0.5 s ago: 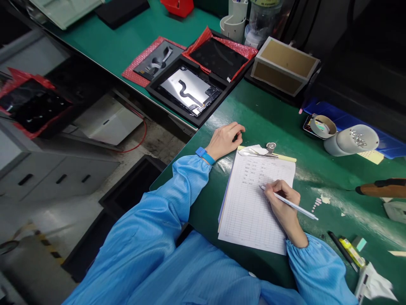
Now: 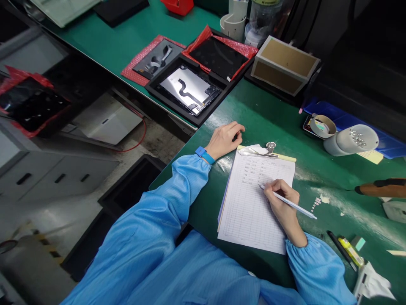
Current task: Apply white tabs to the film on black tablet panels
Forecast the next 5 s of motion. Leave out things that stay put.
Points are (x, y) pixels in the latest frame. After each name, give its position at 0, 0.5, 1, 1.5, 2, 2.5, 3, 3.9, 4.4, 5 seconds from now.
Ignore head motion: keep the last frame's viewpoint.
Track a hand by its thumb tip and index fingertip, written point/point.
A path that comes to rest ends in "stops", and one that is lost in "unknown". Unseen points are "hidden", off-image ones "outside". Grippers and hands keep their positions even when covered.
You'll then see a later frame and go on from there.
light blue pen: (289, 202) (289, 202) (289, 202) (289, 202) (290, 203) (290, 203) (298, 203) (310, 223) (283, 253) (269, 220)
clipboard with paper forms: (256, 198) (256, 198) (256, 198) (256, 198) (256, 198) (256, 198) (256, 198) (256, 198) (255, 197) (249, 174)
left hand: (235, 133)/(243, 133) (236, 133)/(243, 133) (236, 133)/(243, 133) (236, 133)/(243, 133) (236, 133)/(243, 134) (236, 133)/(243, 134) (236, 133)/(243, 133) (235, 133)/(243, 133) (236, 132)/(242, 132) (244, 125)/(241, 122)
right hand: (265, 183)/(274, 197) (265, 184)/(275, 197) (266, 185)/(275, 198) (266, 185)/(276, 198) (266, 185)/(277, 198) (267, 185)/(276, 198) (273, 184)/(282, 198) (287, 196)/(283, 207) (262, 245)/(270, 223) (251, 208)/(260, 196)

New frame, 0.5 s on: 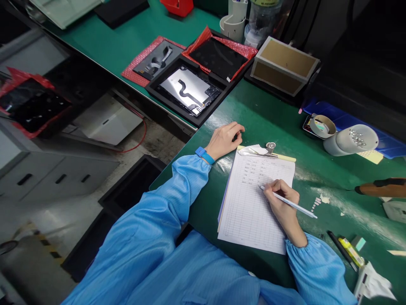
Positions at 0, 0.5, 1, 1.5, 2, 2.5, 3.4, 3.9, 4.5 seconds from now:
light blue pen: (289, 202) (289, 202) (289, 202) (289, 203) (290, 203) (298, 203) (309, 223) (283, 253) (269, 220)
clipboard with paper forms: (256, 198) (256, 198) (256, 198) (256, 198) (256, 198) (256, 198) (256, 198) (255, 197) (249, 174)
left hand: (236, 133)/(243, 134) (235, 133)/(243, 134) (235, 133)/(243, 134) (235, 133)/(243, 134) (236, 133)/(243, 134) (236, 133)/(243, 133) (235, 134)/(242, 133) (236, 132)/(242, 132) (243, 125)/(240, 123)
right hand: (265, 184)/(275, 198) (265, 185)/(275, 198) (265, 185)/(276, 198) (266, 185)/(277, 198) (266, 185)/(276, 198) (272, 184)/(282, 199) (286, 196)/(283, 207) (262, 245)/(270, 223) (251, 208)/(260, 196)

